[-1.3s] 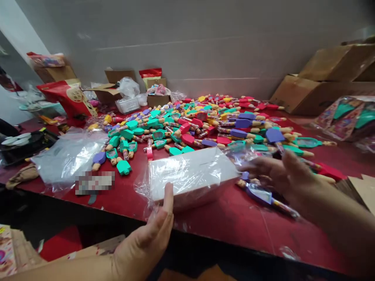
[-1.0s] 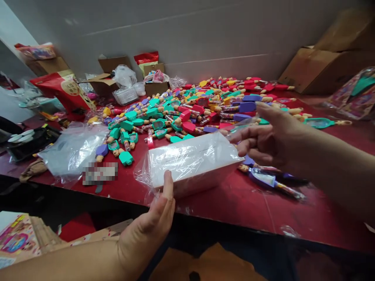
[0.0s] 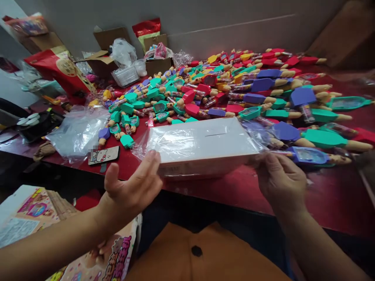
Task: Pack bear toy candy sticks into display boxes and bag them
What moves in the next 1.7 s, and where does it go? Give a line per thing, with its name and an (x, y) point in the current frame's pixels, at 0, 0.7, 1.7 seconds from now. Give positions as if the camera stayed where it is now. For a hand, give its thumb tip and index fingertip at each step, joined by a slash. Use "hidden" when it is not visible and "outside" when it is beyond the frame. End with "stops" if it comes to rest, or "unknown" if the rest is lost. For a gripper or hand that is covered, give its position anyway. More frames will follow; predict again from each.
clear plastic bag: (208, 145) (210, 147) (200, 145)
left hand: (148, 180)/(159, 180) (142, 174)/(141, 180) (146, 158)/(138, 158)
right hand: (264, 154)/(259, 158) (260, 151)/(252, 155) (252, 136)/(244, 139)

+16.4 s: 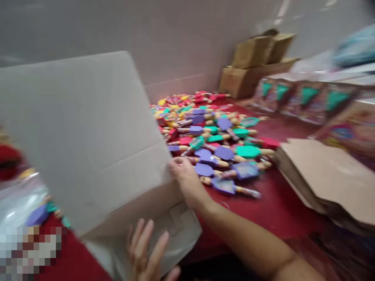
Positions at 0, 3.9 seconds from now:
folding display box with tall lid: (111, 172) (143, 196)
left hand: (159, 244)/(162, 233) outside/(122, 268)

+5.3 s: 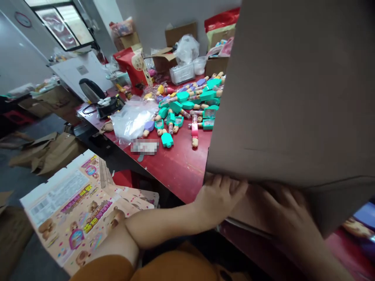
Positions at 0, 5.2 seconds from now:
folding display box with tall lid: (287, 140) (284, 119)
brown cardboard insert: (252, 209) (241, 189)
left hand: (232, 190)/(236, 181) (205, 217)/(224, 220)

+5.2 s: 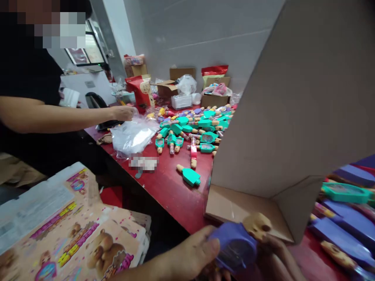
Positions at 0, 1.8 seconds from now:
left hand: (216, 239)/(230, 246) (178, 143)/(174, 142)

